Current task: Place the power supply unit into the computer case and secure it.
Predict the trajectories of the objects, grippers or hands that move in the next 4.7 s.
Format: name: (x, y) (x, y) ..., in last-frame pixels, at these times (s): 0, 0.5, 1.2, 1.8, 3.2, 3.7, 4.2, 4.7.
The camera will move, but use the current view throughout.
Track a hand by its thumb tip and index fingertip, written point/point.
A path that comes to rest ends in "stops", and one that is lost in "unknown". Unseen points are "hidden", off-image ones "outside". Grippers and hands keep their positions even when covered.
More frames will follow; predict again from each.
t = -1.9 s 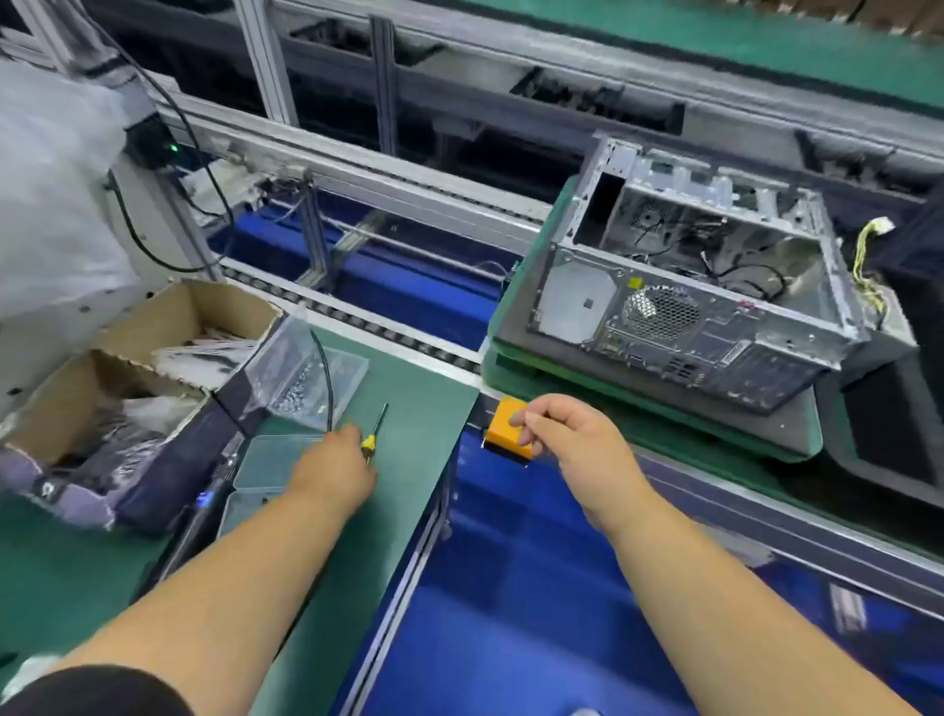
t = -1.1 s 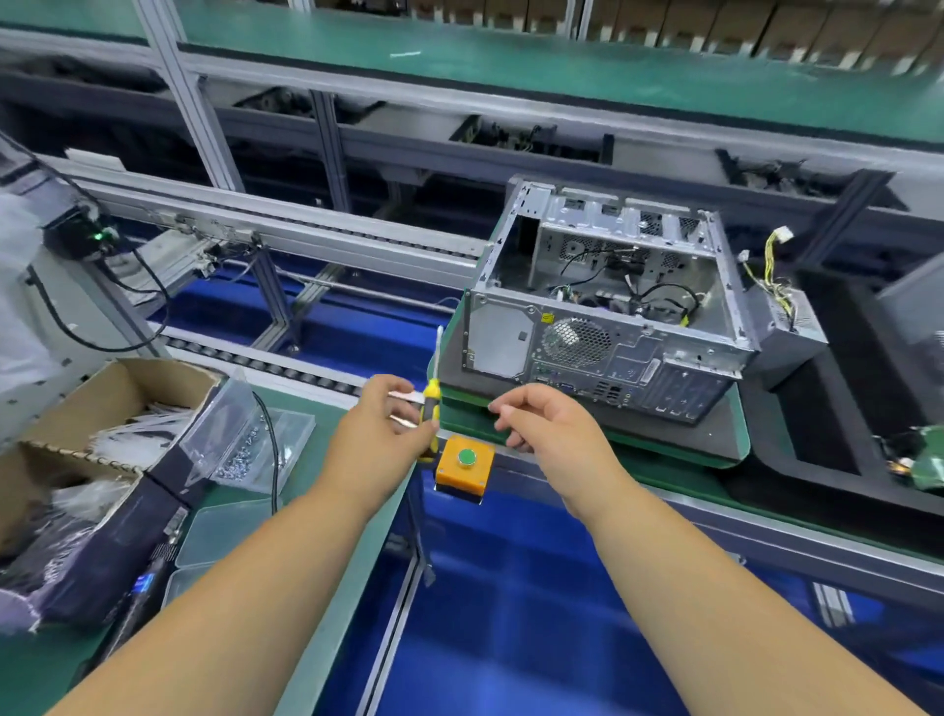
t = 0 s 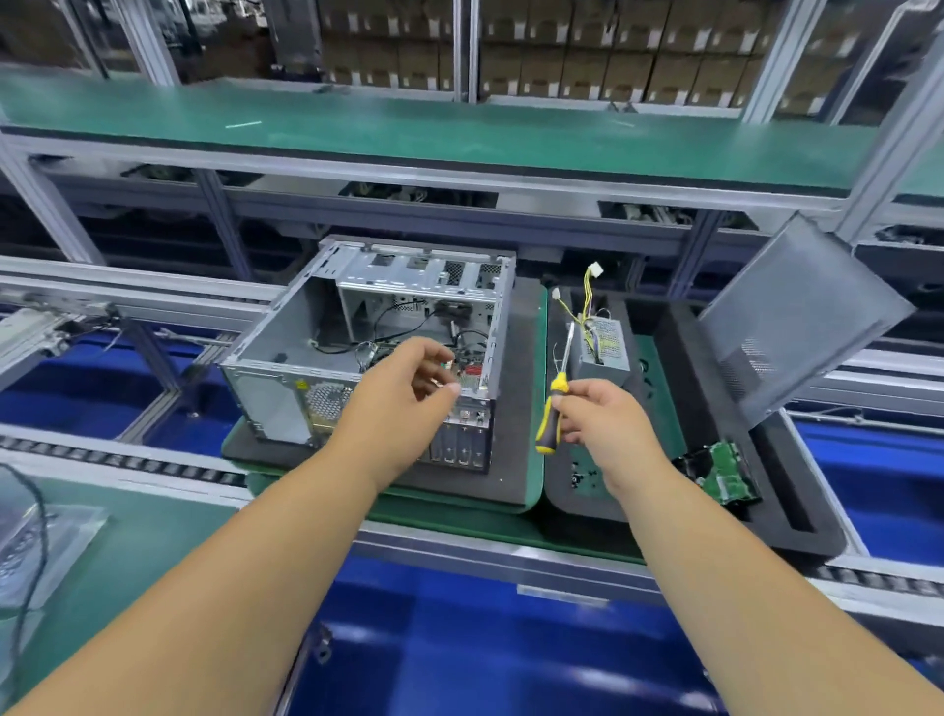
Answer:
yellow and black screwdriver: (561, 382) (547, 417) (537, 424) stops
gray power supply unit: (602, 354) (602, 354) (602, 354) (594, 353) (608, 318) (548, 234) (453, 246) (405, 256)
left hand: (454, 384)/(455, 362) (421, 339)/(429, 329) (434, 300)/(438, 296) (484, 295)/(491, 289) (508, 274)/(515, 264) (509, 213)/(501, 240) (415, 210)/(427, 226) (375, 227)/(349, 199)
right hand: (557, 399)/(552, 393) (549, 428)/(547, 435) (535, 422)/(546, 425) (592, 350)/(602, 352) (611, 284)/(658, 256) (578, 192)/(585, 175) (492, 196)/(483, 187) (439, 149)/(442, 153)

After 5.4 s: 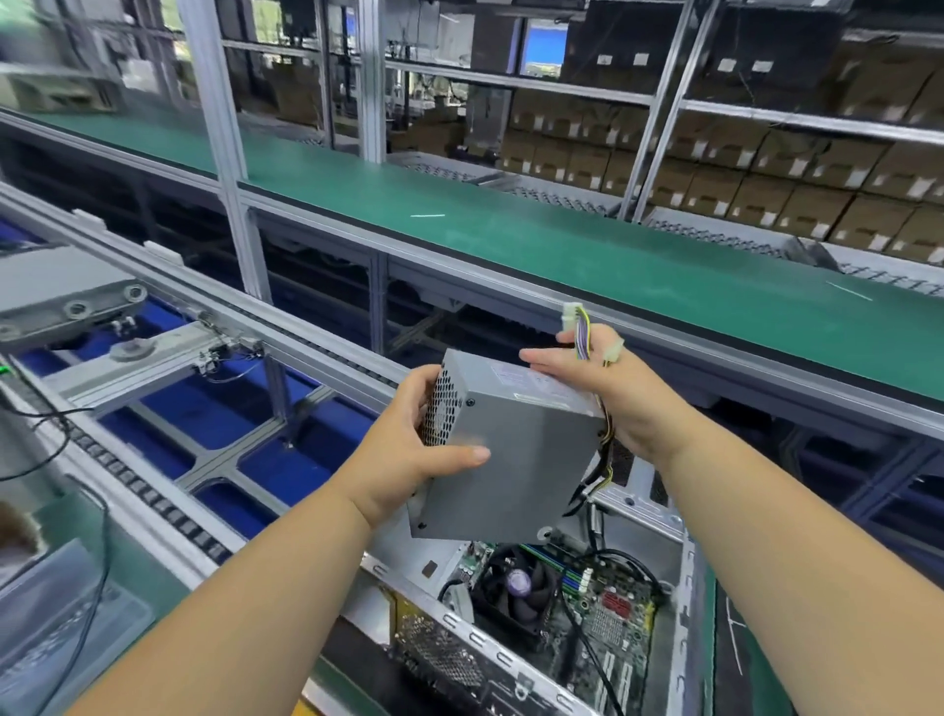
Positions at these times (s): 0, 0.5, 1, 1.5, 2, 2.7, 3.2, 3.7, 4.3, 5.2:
gray power supply unit: (504, 450) (474, 448) (497, 460) (482, 468) (467, 463) (441, 498) (430, 526) (416, 536) (413, 533) (415, 512)
left hand: (487, 455)/(463, 376) (452, 455)/(428, 379) (488, 471)/(450, 384) (477, 480)/(443, 394) (477, 485)/(436, 396) (352, 431)/(380, 445) (350, 444)/(377, 464) (356, 453)/(375, 465) (384, 498)/(373, 476) (392, 493)/(378, 485)
right hand: (536, 360)/(548, 341) (566, 360)/(567, 369) (507, 382)/(516, 369) (490, 384)/(522, 357) (493, 470)/(463, 377) (481, 497)/(423, 438) (476, 517)/(413, 461) (459, 534)/(395, 482) (443, 539)/(412, 481) (439, 468)/(464, 460)

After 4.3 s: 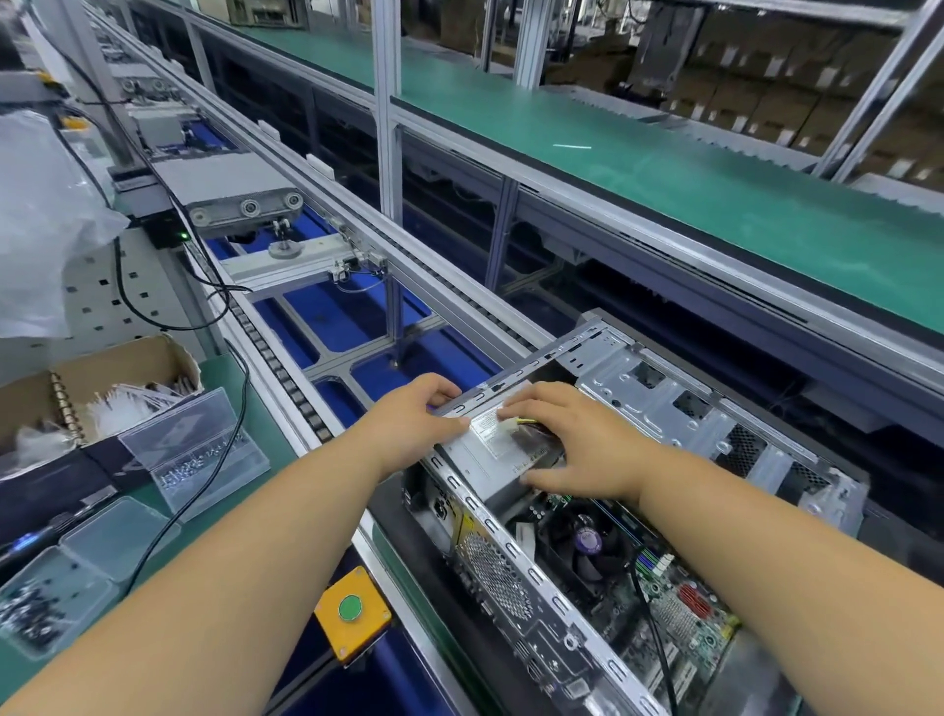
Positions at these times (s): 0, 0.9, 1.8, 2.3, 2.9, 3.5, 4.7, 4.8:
gray power supply unit: (493, 456) (505, 445) (506, 446) (494, 439) (509, 436) (488, 446) (496, 449) (496, 449)
left hand: (470, 418)/(463, 395) (479, 416)/(467, 405) (507, 423)/(469, 387) (496, 414)/(465, 396) (488, 408)/(470, 393) (450, 401)/(450, 422) (507, 382)/(516, 355) (534, 379)/(547, 362)
right hand: (520, 473)/(501, 410) (530, 405)/(557, 405) (562, 348)/(553, 397) (520, 348)/(518, 386) (554, 398)/(555, 403) (519, 413)/(514, 436) (568, 364)/(563, 392) (619, 348)/(609, 400)

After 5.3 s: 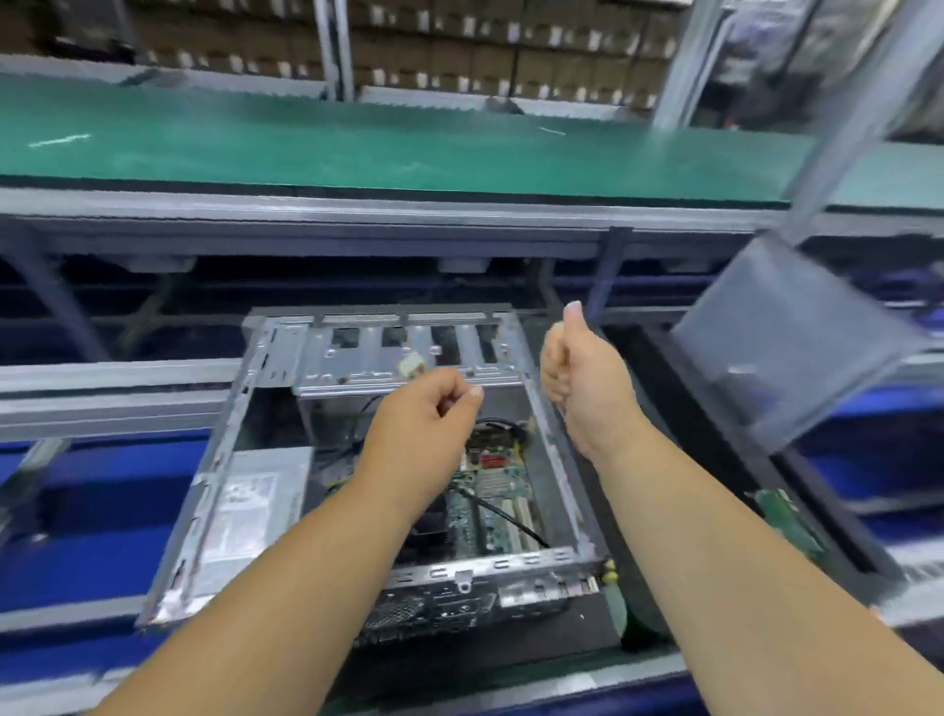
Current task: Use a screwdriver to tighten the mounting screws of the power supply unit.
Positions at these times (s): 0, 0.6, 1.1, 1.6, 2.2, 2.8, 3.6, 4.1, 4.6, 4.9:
yellow and black screwdriver: (608, 565) (615, 523) (753, 516) (732, 522) (703, 521) (845, 484) outside outside (563, 545) (480, 527)
small mounting screw: hidden hidden hidden hidden (643, 538) (699, 496) (724, 471) (592, 456) (390, 445) (358, 425)
left hand: (475, 389)/(462, 416) (580, 474)/(593, 469) (698, 516)/(698, 495) (644, 528)/(650, 504) (628, 531)/(631, 509) (648, 493)/(658, 493) (679, 463)/(698, 462) (554, 438)/(593, 447) (369, 426)/(404, 434) (310, 417)/(333, 402)
right hand: (565, 305)/(566, 362) (585, 534)/(609, 517) (666, 494)/(677, 495) (689, 498)/(695, 504) (666, 502)/(672, 505) (764, 446)/(770, 463) (872, 411)/(870, 432) (742, 418)/(744, 420) (538, 450)/(521, 456) (503, 448)/(483, 453)

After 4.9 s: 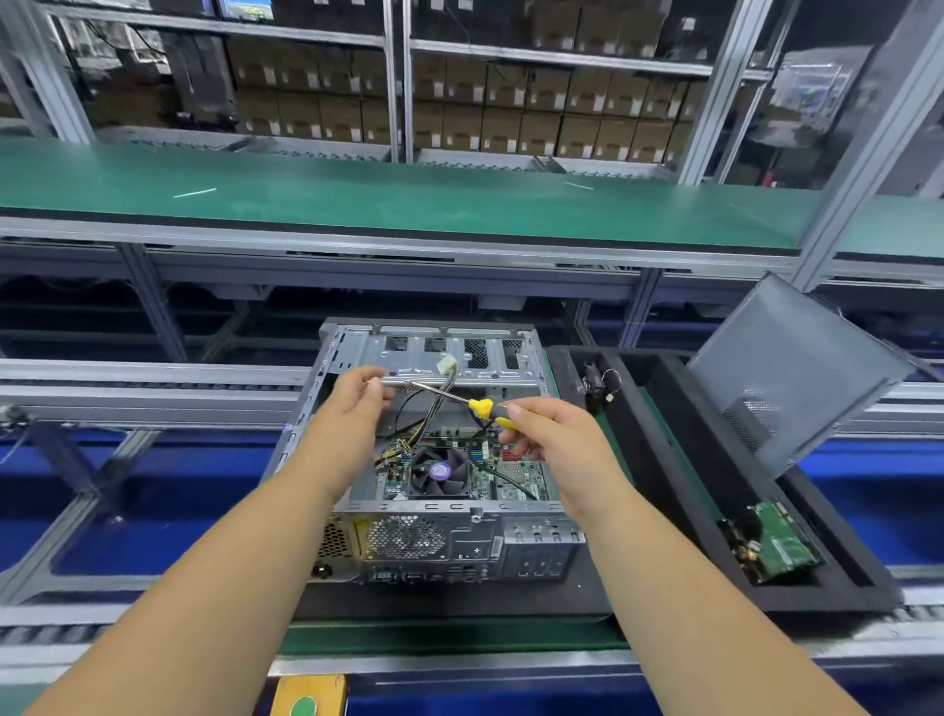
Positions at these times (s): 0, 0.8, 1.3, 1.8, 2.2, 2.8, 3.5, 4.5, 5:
yellow and black screwdriver: (481, 407) (488, 405) (540, 369) (494, 440) (448, 512) (451, 542) (444, 541) (440, 533) (439, 534)
gray power supply unit: (299, 455) (350, 455) (391, 426) stops
open metal computer case: (431, 452) (447, 444) (471, 420) stops
small mounting screw: (409, 382) (436, 377) (491, 335) (458, 383) (418, 448) (424, 480) stops
left hand: (375, 380)/(391, 373) (364, 439)/(321, 397) (407, 409)/(359, 378) (404, 448)/(414, 419) (405, 477)/(417, 436) (410, 489)/(418, 435) (420, 478)/(419, 438) stops
right hand: (511, 408)/(496, 411) (510, 411)/(501, 407) (560, 377)/(551, 370) (512, 459)/(498, 458) (459, 533)/(453, 527) (461, 563)/(454, 554) (452, 557)/(445, 553) (433, 544)/(429, 551) (429, 535)/(427, 554)

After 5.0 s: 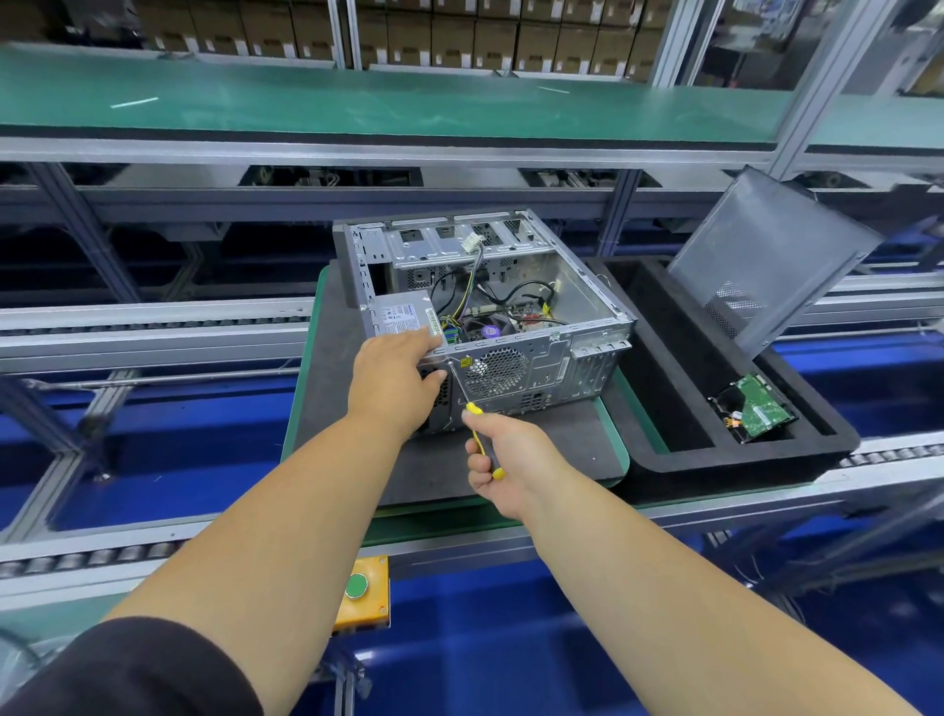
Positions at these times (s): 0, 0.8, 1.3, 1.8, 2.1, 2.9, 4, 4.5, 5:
right hand: (464, 412)/(464, 429) (487, 410)/(451, 437) (471, 407)/(453, 434) (456, 407)/(458, 422) (483, 406)/(449, 432) (466, 405)/(458, 430) (458, 412)/(461, 433) (473, 401)/(451, 424) (483, 411)/(448, 428)

